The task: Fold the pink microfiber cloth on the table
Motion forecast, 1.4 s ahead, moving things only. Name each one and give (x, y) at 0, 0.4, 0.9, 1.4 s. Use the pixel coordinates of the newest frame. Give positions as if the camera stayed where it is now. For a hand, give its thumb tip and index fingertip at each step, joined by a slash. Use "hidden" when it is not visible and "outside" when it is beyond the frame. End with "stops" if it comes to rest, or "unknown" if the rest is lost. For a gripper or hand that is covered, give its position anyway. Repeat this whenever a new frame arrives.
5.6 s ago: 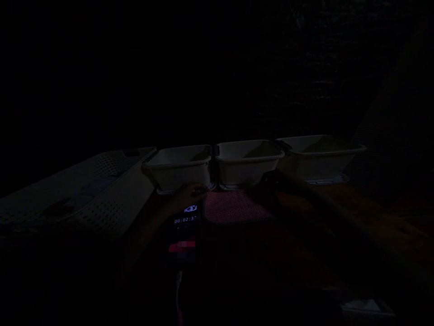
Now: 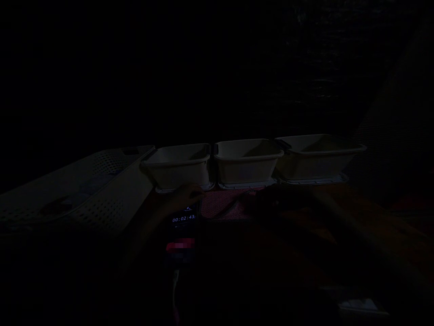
right hand: (264, 205)/(262, 204) (279, 210)/(270, 209) unknown

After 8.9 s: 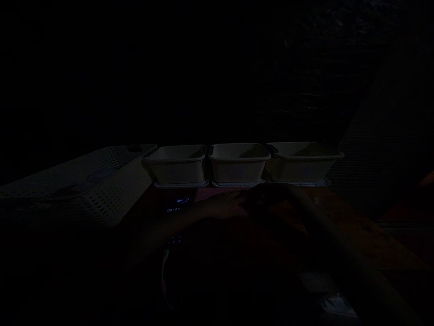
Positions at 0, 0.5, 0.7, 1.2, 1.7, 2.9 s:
left hand: (244, 214)/(248, 201) (221, 212)/(226, 194) (220, 212)/(224, 192) (221, 213)/(222, 194) (222, 213)/(225, 190) (199, 188)/(201, 189)

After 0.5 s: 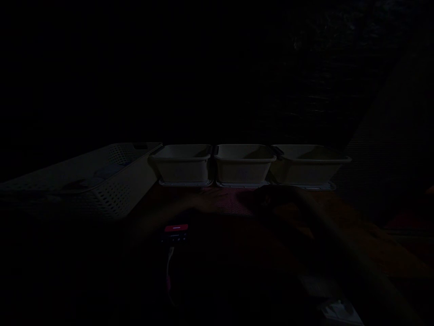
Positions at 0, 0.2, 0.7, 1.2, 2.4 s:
left hand: (225, 212)/(230, 194) (224, 212)/(228, 192) (225, 213)/(225, 194) (226, 213)/(229, 190) (203, 187)/(204, 188)

